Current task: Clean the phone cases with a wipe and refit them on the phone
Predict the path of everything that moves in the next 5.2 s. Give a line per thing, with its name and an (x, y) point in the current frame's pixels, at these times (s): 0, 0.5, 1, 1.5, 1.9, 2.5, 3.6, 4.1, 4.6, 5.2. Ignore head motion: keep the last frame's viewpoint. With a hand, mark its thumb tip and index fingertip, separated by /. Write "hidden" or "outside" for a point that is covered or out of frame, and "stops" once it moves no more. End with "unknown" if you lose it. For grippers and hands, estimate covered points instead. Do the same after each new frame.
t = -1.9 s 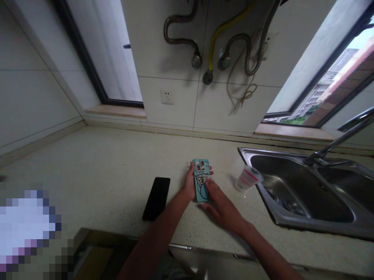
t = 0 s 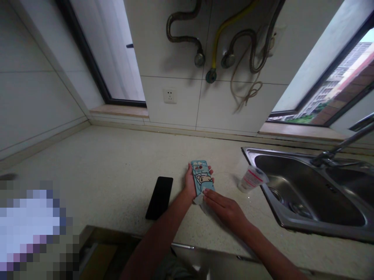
light blue cartoon phone case: (203, 180) (203, 179) (204, 179) (203, 178) (207, 181) (207, 183) (201, 180) (199, 178) (198, 186) (197, 185)
small white wipe: (199, 199) (193, 196) (208, 196) (215, 193) (213, 182) (211, 165) (197, 179) (199, 200) (216, 187) (218, 179)
left hand: (191, 164)/(207, 165) (193, 164)/(207, 163) (191, 165)/(206, 164) (192, 164)/(208, 163) (197, 164)/(212, 164) (198, 164)/(215, 169) (195, 163)/(206, 169) (189, 161)/(204, 167) (205, 167)/(201, 166) (207, 179)/(195, 165)
right hand: (212, 205)/(202, 198) (200, 202)/(189, 197) (218, 200)/(208, 194) (219, 188)/(215, 182) (216, 176)/(214, 174) (214, 160)/(211, 159) (201, 192)/(194, 190) (210, 207)/(203, 206) (217, 176)/(214, 181) (214, 179)/(215, 177)

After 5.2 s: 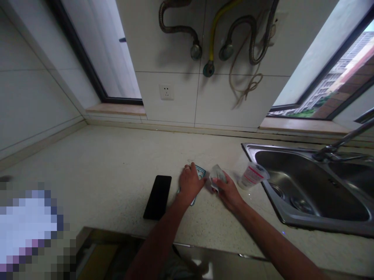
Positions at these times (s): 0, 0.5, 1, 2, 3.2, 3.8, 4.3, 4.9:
light blue cartoon phone case: (196, 184) (199, 191) (207, 202) stops
white smartphone with black screen: (158, 197) (158, 197) (158, 197) (161, 197) (187, 181) (193, 181) (195, 186) (194, 185)
small white wipe: (217, 177) (213, 179) (216, 176) (207, 183) (207, 185) (210, 178) (206, 170) (187, 195)
left hand: (206, 177)/(194, 163) (206, 179)/(197, 168) (203, 178)/(196, 176) (169, 183)/(160, 177) (187, 164)/(189, 166) (181, 158)/(198, 163) (184, 160)/(202, 165) (185, 161)/(200, 166)
right hand: (213, 177)/(214, 175) (213, 175)/(213, 175) (215, 174)/(216, 174) (212, 178)/(209, 180) (211, 181)/(206, 180) (215, 176)/(210, 175) (204, 169)/(200, 160) (196, 217)/(183, 207)

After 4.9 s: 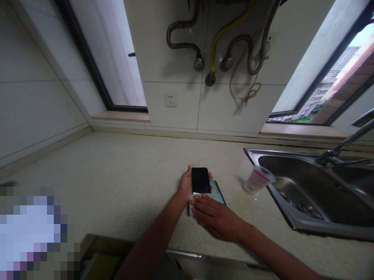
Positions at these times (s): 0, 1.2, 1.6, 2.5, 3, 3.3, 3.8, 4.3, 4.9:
white smartphone with black screen: (200, 189) (199, 185) (202, 189) (199, 186) (201, 188) (200, 189) (200, 187) (199, 187) (196, 183)
small white wipe: (193, 199) hidden (216, 170) (195, 198) (210, 187) (204, 162) (193, 188) (203, 213) (208, 212)
left hand: (190, 166)/(205, 171) (187, 165)/(201, 167) (192, 165)/(206, 168) (188, 164)/(202, 165) (190, 164)/(204, 165) (192, 164)/(206, 166) (186, 164)/(204, 165) (185, 163)/(202, 165) (181, 164)/(191, 164)
right hand: (204, 223)/(190, 212) (209, 220)/(195, 213) (219, 167)/(214, 170) (207, 208)/(192, 199) (218, 188)/(210, 178) (208, 162)/(203, 153) (202, 201)/(188, 192) (212, 207)/(201, 203) (199, 205)/(198, 184)

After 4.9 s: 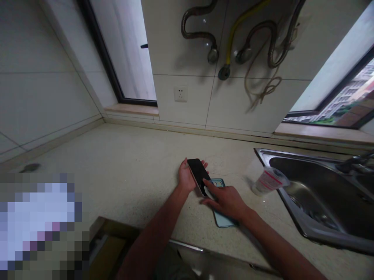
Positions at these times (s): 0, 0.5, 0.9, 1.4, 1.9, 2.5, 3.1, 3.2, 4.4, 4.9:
white smartphone with black screen: (202, 179) (210, 172) (200, 180) (202, 182) (204, 183) (206, 184) (203, 181) (203, 182) (211, 193) (209, 189)
small white wipe: (213, 209) (217, 209) (221, 209) (221, 177) (218, 172) (207, 180) (196, 205) (203, 199) (208, 171) (200, 180)
left hand: (187, 159)/(197, 160) (195, 160)/(202, 158) (189, 158)/(204, 157) (189, 159)/(208, 161) (192, 159)/(210, 163) (194, 159)/(211, 162) (191, 159)/(208, 162) (190, 159)/(208, 162) (202, 163)/(218, 168) (193, 161)/(214, 166)
right hand: (204, 201)/(203, 180) (216, 185)/(213, 181) (208, 190)/(202, 186) (221, 174)/(225, 162) (217, 172)/(215, 166) (210, 181)/(205, 176) (201, 205)/(198, 206) (206, 199)/(205, 200) (211, 177)/(207, 169) (205, 188)/(200, 185)

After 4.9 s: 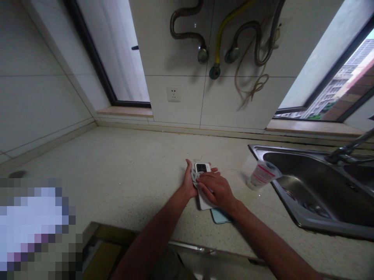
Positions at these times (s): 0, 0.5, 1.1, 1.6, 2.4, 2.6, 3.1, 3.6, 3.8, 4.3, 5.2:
white smartphone with black screen: (205, 186) (203, 185) (201, 181) (199, 180) (200, 180) (198, 178) (195, 176) (195, 175) (198, 178) (199, 178) (214, 172)
small white wipe: (196, 177) (200, 192) (203, 172) (198, 182) (195, 195) (196, 197) (204, 186) (210, 179) (215, 170) (206, 184) (233, 196)
left hand: (188, 159)/(209, 163) (193, 159)/(209, 162) (187, 157)/(204, 158) (184, 158)/(200, 159) (187, 158)/(201, 160) (184, 158)/(198, 159) (180, 157)/(194, 157) (182, 159)/(192, 156) (186, 161)/(196, 158) (187, 160)/(195, 159) (191, 158)/(196, 159)
right hand: (201, 184)/(195, 182) (203, 185)/(203, 188) (208, 174)/(207, 175) (201, 184)/(200, 183) (194, 201)/(199, 202) (195, 208)/(200, 207) (203, 198)/(207, 197) (213, 180)/(213, 183) (220, 173)/(223, 178) (201, 198)/(202, 180) (227, 175)/(220, 176)

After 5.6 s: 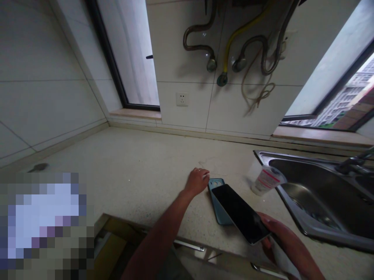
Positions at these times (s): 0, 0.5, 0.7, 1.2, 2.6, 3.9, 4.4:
light blue cartoon phone case: (221, 202) (224, 199) (228, 198) (225, 196) (218, 201) (216, 177) (215, 172)
white smartphone with black screen: (240, 212) (228, 209) (222, 202) (228, 201) (213, 201) (209, 182) (209, 176)
small white wipe: (282, 257) (263, 258) (252, 248) (267, 238) (238, 195) hidden hidden
left hand: (209, 176)/(210, 173) (214, 180)/(213, 181) (209, 178)/(209, 180) (207, 177)/(212, 178) (207, 172)/(204, 176) (204, 166)/(201, 165) (210, 170)/(206, 165)
right hand: (260, 214)/(249, 218) (242, 217)/(236, 222) (233, 213)/(226, 214) (244, 206)/(237, 211) (236, 210)/(231, 196) (219, 187)/(212, 183) (220, 183)/(215, 181)

